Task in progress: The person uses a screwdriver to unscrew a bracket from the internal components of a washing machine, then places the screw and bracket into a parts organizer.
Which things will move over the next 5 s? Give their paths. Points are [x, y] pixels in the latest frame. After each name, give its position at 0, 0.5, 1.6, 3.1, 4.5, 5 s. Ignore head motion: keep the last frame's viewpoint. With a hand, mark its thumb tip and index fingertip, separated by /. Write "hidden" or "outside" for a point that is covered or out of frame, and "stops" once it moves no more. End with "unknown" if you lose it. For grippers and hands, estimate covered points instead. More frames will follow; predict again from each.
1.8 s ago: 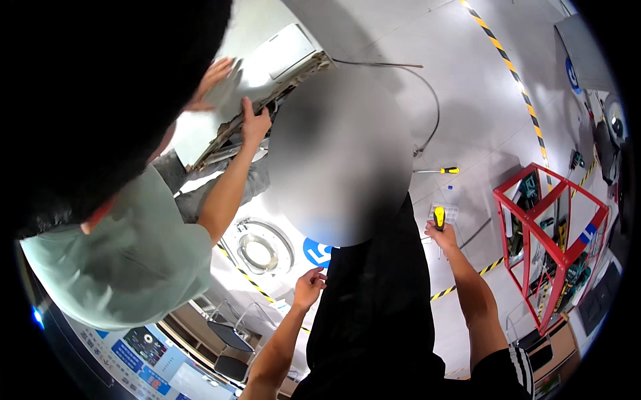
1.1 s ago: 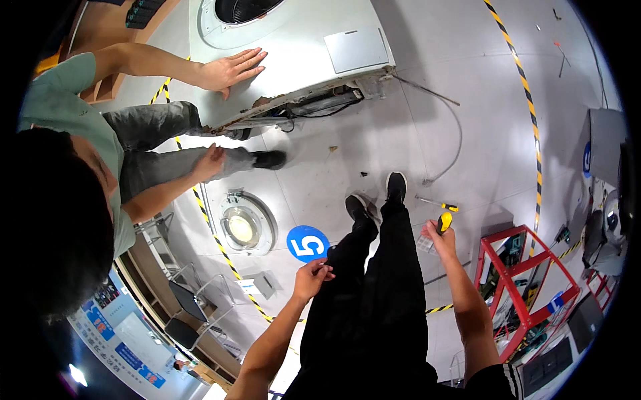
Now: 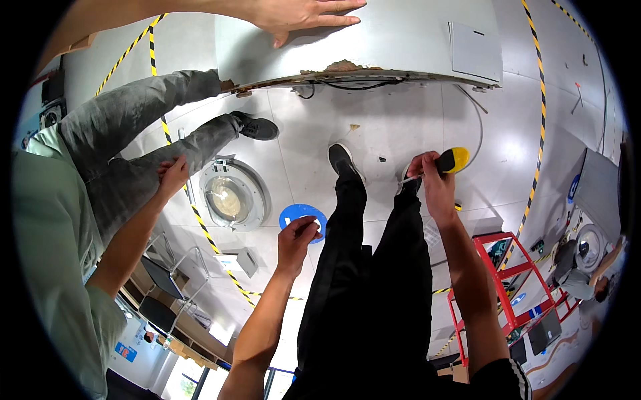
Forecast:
long yellow and black screwdriver: [444, 163] [443, 203] [406, 219] [390, 250] [381, 197] [222, 102]
small metal screw: hidden hidden [326, 187] [318, 177] [299, 159] hidden
left hand: [313, 225]/[316, 222] [325, 208]/[332, 207] [309, 179]/[316, 177] [310, 169]/[317, 171] [283, 160]/[288, 158] [251, 119]/[262, 116]
right hand: [426, 156]/[417, 164] [442, 189]/[413, 194] [401, 218]/[396, 205] [380, 261]/[380, 240] [398, 231]/[409, 191] [241, 115]/[218, 96]

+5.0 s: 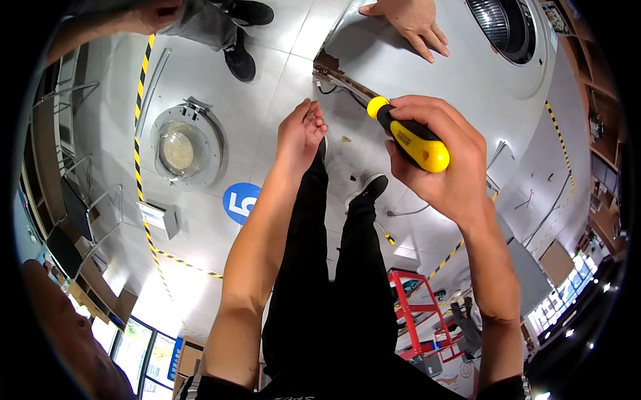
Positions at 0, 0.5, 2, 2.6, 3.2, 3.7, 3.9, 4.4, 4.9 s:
long yellow and black screwdriver: [391, 118] [376, 102] [368, 77] [348, 73] [352, 80] [369, 76] [355, 75] [357, 75] [363, 81]
left hand: [305, 101]/[317, 106] [320, 78]/[328, 83] [339, 70]/[355, 72] [344, 63]/[362, 66] [343, 61]/[365, 69] [347, 58]/[369, 70] [344, 58]/[365, 71] [345, 54]/[366, 70] [339, 78]/[357, 86]
right hand: [398, 147]/[403, 116] [387, 127]/[385, 96] [393, 114]/[396, 61] [381, 96]/[382, 55] [374, 102]/[414, 77] [400, 108]/[411, 65] [386, 94]/[392, 48] [388, 104]/[392, 54] [398, 113]/[385, 80]

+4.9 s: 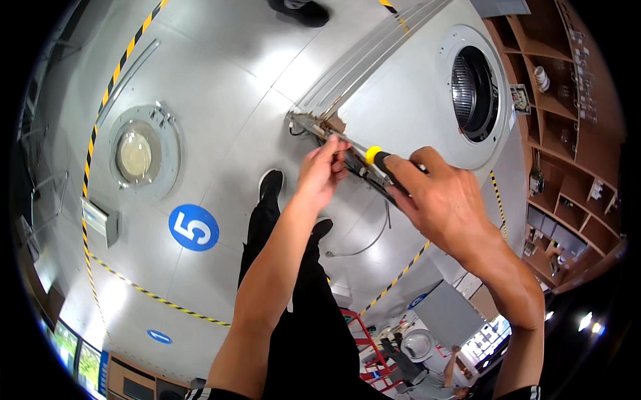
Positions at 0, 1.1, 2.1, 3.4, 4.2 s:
long yellow and black screwdriver: [382, 160] [370, 158] [379, 163] [435, 242] [444, 255]
white washing machine front panel: [426, 105] [426, 105] [426, 105] [418, 143] [413, 140]
left hand: [336, 136]/[347, 146] [325, 129]/[317, 121] [323, 121]/[316, 121] [300, 100]/[273, 111] [340, 154]/[304, 132]
right hand: [401, 190]/[400, 165] [380, 194]/[381, 182] [396, 198]/[399, 190] [432, 237]/[426, 240] [450, 246]/[443, 247]

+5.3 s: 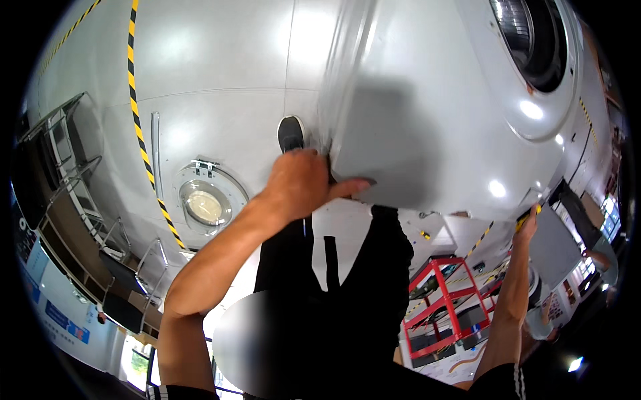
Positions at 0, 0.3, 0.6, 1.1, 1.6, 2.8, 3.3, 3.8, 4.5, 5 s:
long yellow and black screwdriver: [532, 213] [524, 211] [518, 217] [504, 219] [511, 221] [506, 216] [505, 213] [517, 216] [519, 215] [525, 228]
white washing machine front panel: [471, 95] [477, 127] [518, 182] [517, 166] [525, 169] [530, 188] [529, 207] [491, 188] [461, 118] [462, 93]
left hand: [358, 192]/[314, 180] [337, 164]/[297, 171] [284, 132]/[255, 153] [253, 115]/[233, 136] [257, 119]/[235, 140] [275, 167]/[252, 160] [295, 164]/[266, 163] [309, 175]/[274, 165] [333, 178]/[310, 151] [353, 186]/[326, 151]
right hand: [535, 206]/[528, 205] [530, 202]/[524, 199] [526, 212]/[522, 203] [524, 219]/[524, 214] [523, 224]/[522, 215] [524, 223]/[518, 218] [527, 219]/[522, 214] [529, 213]/[524, 209] [530, 208]/[527, 202] [535, 221]/[529, 216]

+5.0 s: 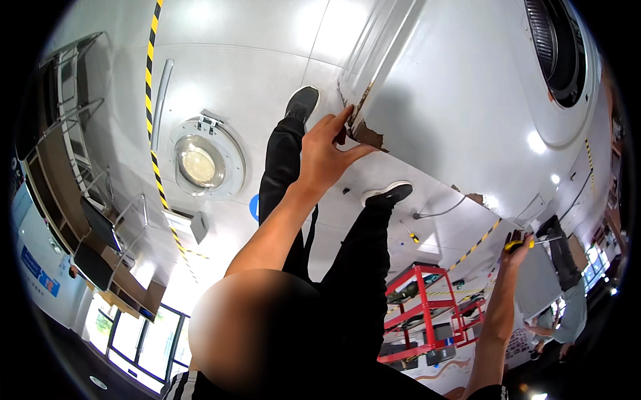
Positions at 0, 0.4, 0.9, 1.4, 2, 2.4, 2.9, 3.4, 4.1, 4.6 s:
long yellow and black screwdriver: [520, 243] [523, 240] [521, 238] [507, 249] [455, 311] [467, 315] [478, 312] [486, 308] [515, 285] [529, 280]
white washing machine front panel: [486, 90] [488, 96] [489, 100] [557, 208] stops
small metal screw: hidden hidden hidden hidden [476, 262] [488, 263] [492, 255] [496, 244] [507, 217] [508, 217]
left hand: [372, 149]/[352, 107] [372, 145]/[360, 101] [361, 147]/[358, 107] [345, 210]/[346, 201] [489, 254]/[488, 245] [494, 257]/[497, 248] [497, 251]/[496, 248] [501, 240]/[497, 241] [507, 216]/[509, 218] [506, 216]/[509, 218]
right hand: [532, 237]/[526, 232] [533, 232]/[527, 227] [528, 229]/[525, 225] [515, 246]/[511, 236] [452, 315]/[458, 308] [463, 321]/[469, 313] [472, 317]/[483, 309] [477, 318]/[494, 307] [505, 299]/[516, 292] [520, 297]/[528, 289]

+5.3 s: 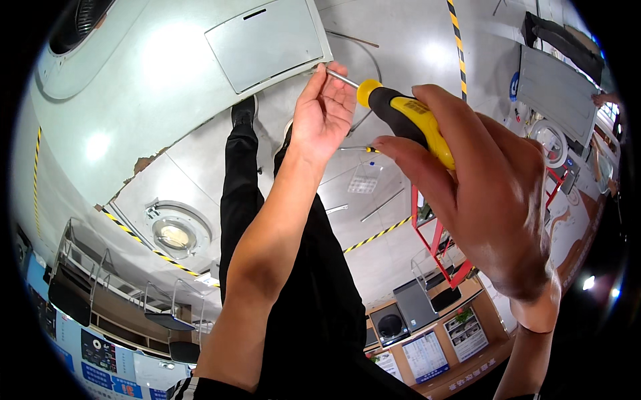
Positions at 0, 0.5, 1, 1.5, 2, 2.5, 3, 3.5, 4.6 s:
left hand: [319, 67]/[328, 69] [321, 62]/[333, 70] [329, 61]/[346, 69] [333, 67]/[344, 69] [329, 63]/[347, 72] [336, 59]/[348, 70] [334, 58]/[347, 65] [342, 53]/[352, 61] [340, 61]/[353, 68]
right hand: [415, 151]/[416, 96] [434, 159]/[437, 94] [449, 147]/[452, 108] [448, 143]/[453, 90] [427, 146]/[433, 99] [439, 137]/[436, 90] [423, 133]/[435, 84] [404, 134]/[438, 97] [413, 135]/[425, 90]

